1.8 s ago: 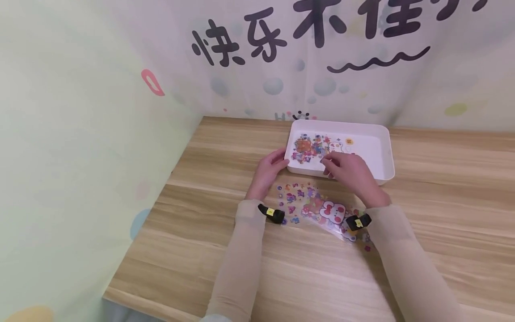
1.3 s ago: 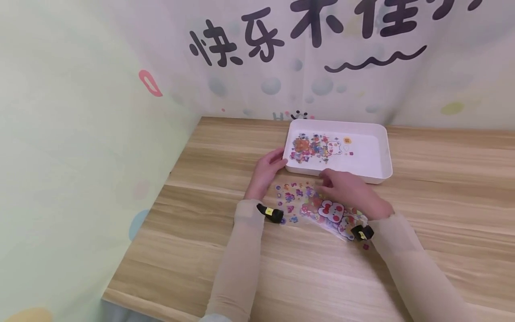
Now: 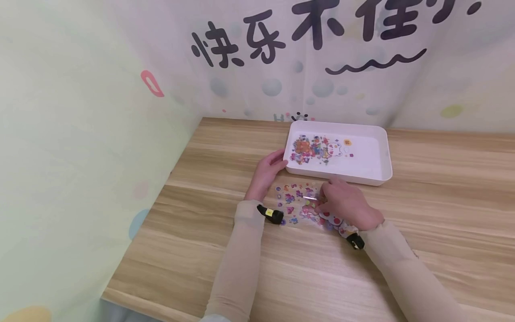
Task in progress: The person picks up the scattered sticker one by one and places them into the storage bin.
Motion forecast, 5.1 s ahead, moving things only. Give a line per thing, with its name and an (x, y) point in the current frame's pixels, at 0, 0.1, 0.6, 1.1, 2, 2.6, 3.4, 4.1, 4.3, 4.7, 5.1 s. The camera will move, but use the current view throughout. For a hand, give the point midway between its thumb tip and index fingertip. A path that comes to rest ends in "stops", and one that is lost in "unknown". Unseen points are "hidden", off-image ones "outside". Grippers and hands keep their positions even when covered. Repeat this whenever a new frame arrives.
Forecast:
clear bunny sticker sheet: (337, 220) (337, 220) (337, 220) (337, 219) (336, 220) (327, 221) (322, 217) (321, 211) (320, 206) (320, 198) (319, 194)
right hand: (318, 207) (318, 207) (316, 203) (315, 197) (317, 191) (320, 182) (325, 184) (329, 177) (331, 174) (336, 166) (338, 163)

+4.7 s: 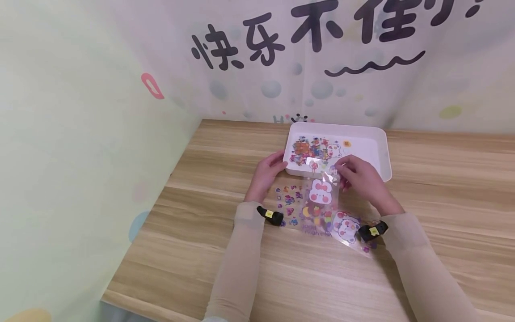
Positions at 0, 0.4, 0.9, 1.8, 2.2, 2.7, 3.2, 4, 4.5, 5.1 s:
clear bunny sticker sheet: (319, 199) (319, 195) (318, 189) (319, 152) (325, 143) (330, 138) (327, 139) (326, 139) (324, 142) (324, 146)
right hand: (335, 168) (337, 164) (341, 161) (353, 152) (360, 150) (361, 150) (358, 150) stops

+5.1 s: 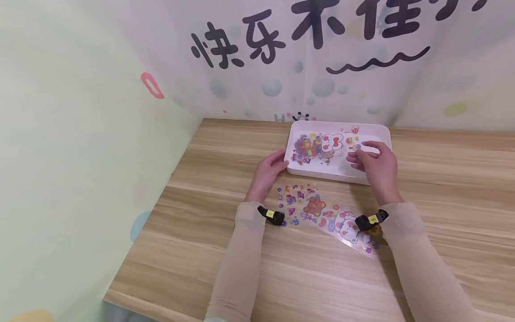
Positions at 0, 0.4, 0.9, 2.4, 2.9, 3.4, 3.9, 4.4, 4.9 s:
right hand: (357, 146) (361, 141) (354, 149) (343, 160) (340, 167) (342, 166) (347, 160) (357, 181) (365, 204)

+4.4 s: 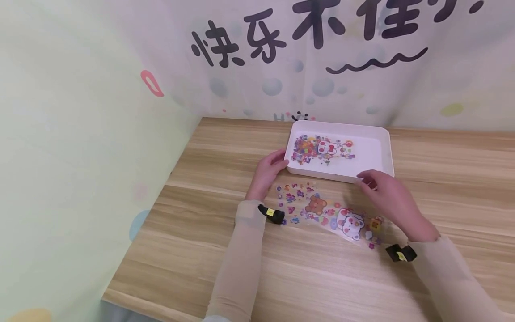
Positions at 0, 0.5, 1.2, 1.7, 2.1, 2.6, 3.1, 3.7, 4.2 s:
clear bear sticker sheet: (341, 218) (341, 218) (341, 218) (343, 219) (344, 220) (340, 222) (346, 213) (349, 207) (348, 204)
right hand: (356, 180) (365, 203) (367, 223) (368, 233) (370, 231) (363, 227) (366, 217) (371, 214) (370, 208)

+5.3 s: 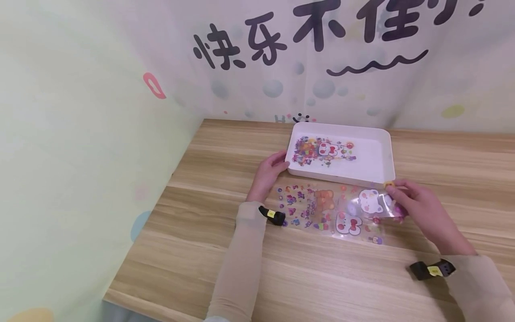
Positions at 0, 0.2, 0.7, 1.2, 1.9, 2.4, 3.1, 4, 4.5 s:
clear bear sticker sheet: (354, 201) (353, 191) (352, 173) (346, 167) (341, 150) (334, 146) (328, 147) (324, 151) (323, 152)
right hand: (386, 190) (388, 184) (385, 171) (381, 161) (374, 146) (365, 139) (359, 141) (352, 145) (354, 147)

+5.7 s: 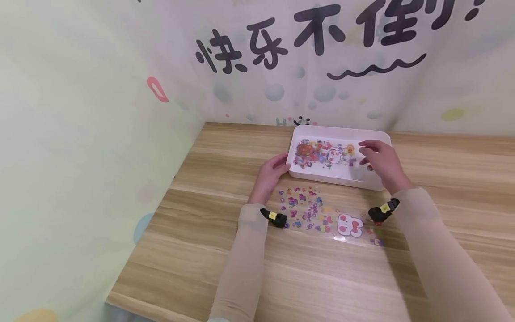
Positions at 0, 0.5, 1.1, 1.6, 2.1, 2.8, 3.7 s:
right hand: (360, 145) (365, 153) (377, 188) (381, 201) (377, 210) (370, 226) (369, 228)

